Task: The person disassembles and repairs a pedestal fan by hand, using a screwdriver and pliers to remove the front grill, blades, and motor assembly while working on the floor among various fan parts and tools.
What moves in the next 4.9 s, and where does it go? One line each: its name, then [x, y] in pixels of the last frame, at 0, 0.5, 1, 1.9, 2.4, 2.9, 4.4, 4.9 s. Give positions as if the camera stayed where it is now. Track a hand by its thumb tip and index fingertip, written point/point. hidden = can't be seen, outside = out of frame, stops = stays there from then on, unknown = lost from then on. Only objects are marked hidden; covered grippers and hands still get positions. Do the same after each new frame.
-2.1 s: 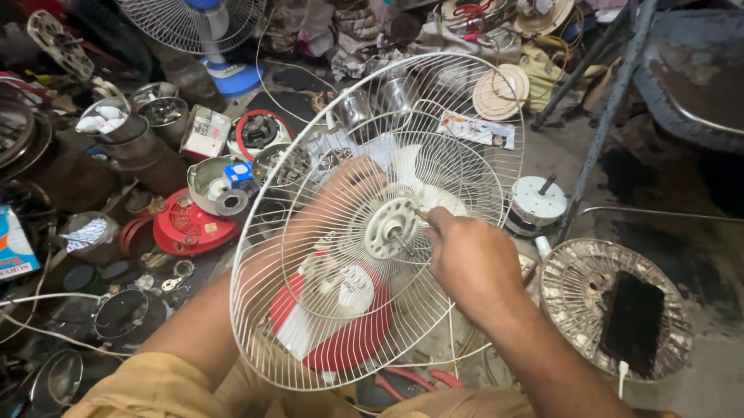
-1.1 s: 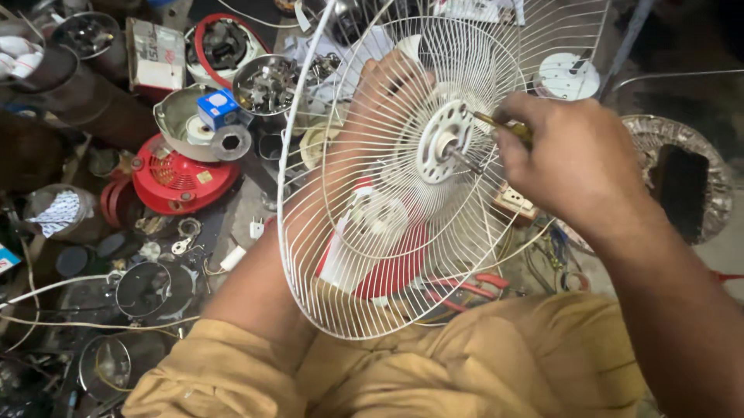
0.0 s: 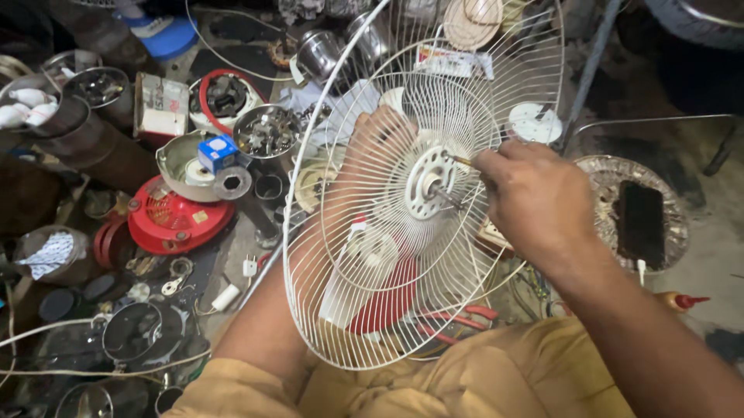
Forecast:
right hand: [488, 179]/[478, 164] [473, 180]/[473, 169] [483, 175]/[491, 169] [470, 193]/[473, 177] [475, 182]/[477, 173] [469, 184]/[472, 170] [477, 188]/[481, 175] [435, 162]/[455, 159]

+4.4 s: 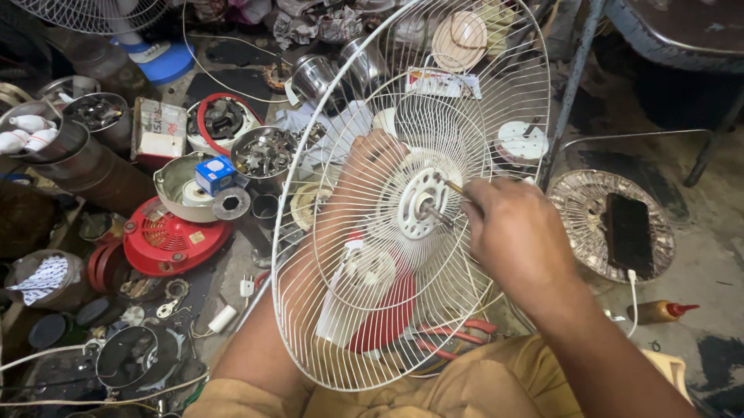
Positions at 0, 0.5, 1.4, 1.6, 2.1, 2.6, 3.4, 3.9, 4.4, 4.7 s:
yellow-handled screwdriver: [463, 193] [463, 184] [434, 212] [425, 231] [430, 226] [449, 176] [444, 172] hidden hidden hidden
left hand: [401, 160]/[406, 154] [399, 154]/[396, 154] [393, 149]/[395, 146] [395, 162]/[386, 149] [398, 167]/[392, 158] [389, 161]/[389, 152] [331, 305]/[334, 226] stops
right hand: [466, 205]/[468, 193] [423, 181]/[442, 178] [399, 215]/[426, 186] [414, 209]/[433, 181] [433, 193]/[427, 179] [428, 170]/[429, 175] [420, 172]/[428, 171] [420, 175]/[428, 173] [426, 171]/[431, 171] [431, 164]/[437, 173]

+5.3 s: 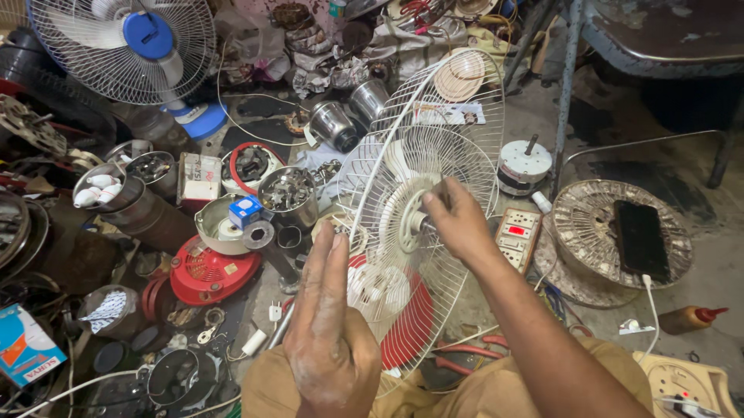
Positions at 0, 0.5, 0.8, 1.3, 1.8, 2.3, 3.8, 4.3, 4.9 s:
white wire rear fan grill: [413, 216] [413, 216] [414, 216] [424, 218] [418, 213] [428, 220] hidden [429, 179] [423, 179]
yellow-handled screwdriver: hidden hidden hidden [469, 247] [511, 252] [486, 256] hidden [487, 252] [435, 209]
white fan body with motor and red base: [378, 287] [378, 287] [378, 287] [378, 287] [378, 287] [378, 287] [359, 292] [364, 304] [371, 305]
left hand: [337, 306]/[335, 235] [337, 305]/[340, 235] [342, 306]/[344, 236] [339, 303]/[338, 237] [336, 296]/[336, 229] [348, 301]/[352, 239] [368, 224]/[361, 206] [352, 235]/[374, 218] [362, 192]/[375, 192]
right hand: [427, 196]/[435, 198] [428, 199]/[434, 192] [428, 195]/[439, 192] [482, 202]/[476, 195] [530, 218]/[502, 174] [473, 197]/[470, 180] unknown

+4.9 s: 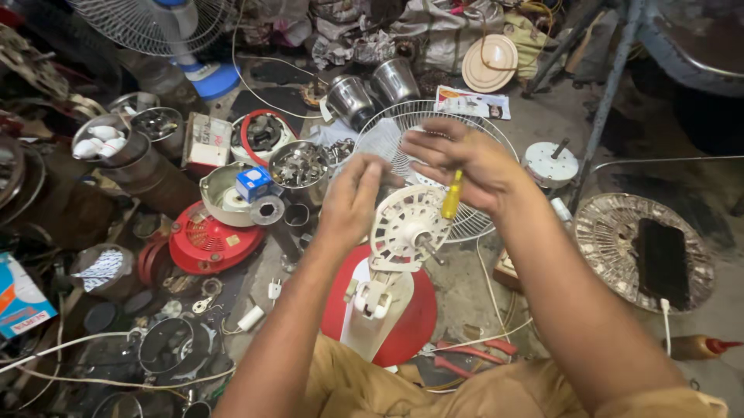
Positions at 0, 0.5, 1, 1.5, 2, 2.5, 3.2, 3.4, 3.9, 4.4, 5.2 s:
yellow-handled screwdriver: [452, 193] [427, 181] [449, 187] [441, 192] [474, 177] [468, 271] [465, 240] [460, 229] [448, 225] [458, 227] [457, 215]
white fan body with motor and red base: [379, 288] [369, 296] [369, 296] [369, 296] [372, 290] [391, 269] [393, 265] [396, 265] [395, 264] [389, 271] [389, 259]
left hand: [379, 168]/[392, 169] [407, 164]/[405, 149] [238, 244]/[234, 238] [249, 284]/[243, 288] [415, 202]/[416, 182] [410, 172]/[418, 166] [411, 170]/[420, 165] [414, 172]/[420, 165] [411, 170]/[418, 163] [404, 172]/[407, 170] [396, 165]/[407, 142]
right hand: [442, 153]/[432, 127] [407, 147]/[382, 120] [420, 146]/[396, 126] [418, 142]/[396, 129] [481, 142]/[477, 133] [476, 290]/[479, 272] [468, 245]/[471, 234] [466, 233]/[454, 223] [465, 246]/[456, 217] [463, 231]/[464, 212] [452, 217]/[452, 208]

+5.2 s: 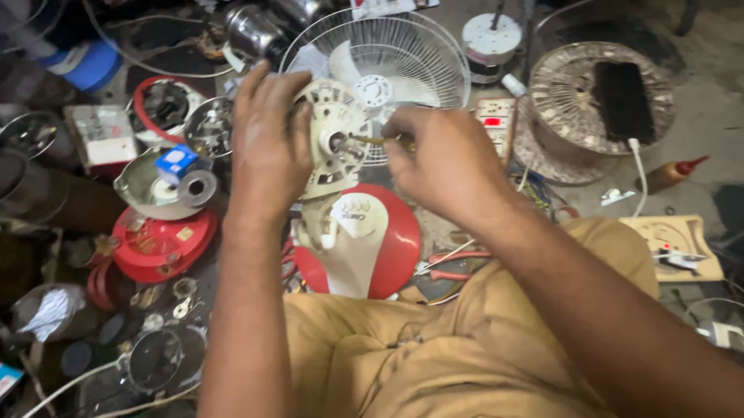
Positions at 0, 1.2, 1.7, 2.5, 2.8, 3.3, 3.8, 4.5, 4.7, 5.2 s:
yellow-handled screwdriver: [395, 142] [361, 138] [373, 132] [354, 138] [351, 133] [345, 146] [359, 141] [349, 130] [344, 135] [342, 139]
white fan body with motor and red base: [332, 215] [348, 215] [347, 216] [337, 222] [332, 222] [330, 223] [329, 218] [335, 215] [328, 220] [333, 223]
left hand: [306, 104]/[308, 71] [350, 139]/[338, 116] [348, 135]/[336, 121] [352, 141]/[325, 123] [354, 150]/[313, 116] [342, 143]/[314, 114] [344, 140]/[310, 116] [340, 135]/[309, 110] [340, 138]/[310, 110] [342, 139]/[328, 121]
right hand: [389, 145]/[388, 136] [370, 145]/[371, 136] [369, 145]/[394, 136] [365, 113]/[372, 97] [353, 125]/[367, 115] [350, 158]/[361, 148] [366, 145]/[379, 131] [374, 159]/[353, 138] [355, 147]/[351, 118] [350, 150]/[339, 126]

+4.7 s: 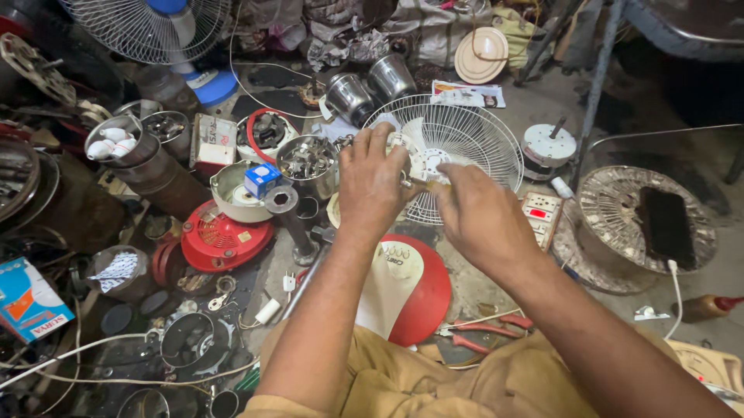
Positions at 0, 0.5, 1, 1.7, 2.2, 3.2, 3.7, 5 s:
left hand: [419, 189]/[404, 162] [421, 190]/[416, 173] stops
right hand: [437, 196]/[440, 174] [436, 197]/[433, 177] [447, 196]/[436, 181] [438, 190]/[441, 190] [439, 190]/[440, 191] [434, 191]/[438, 184] [439, 185]/[448, 194] [450, 190]/[452, 186]

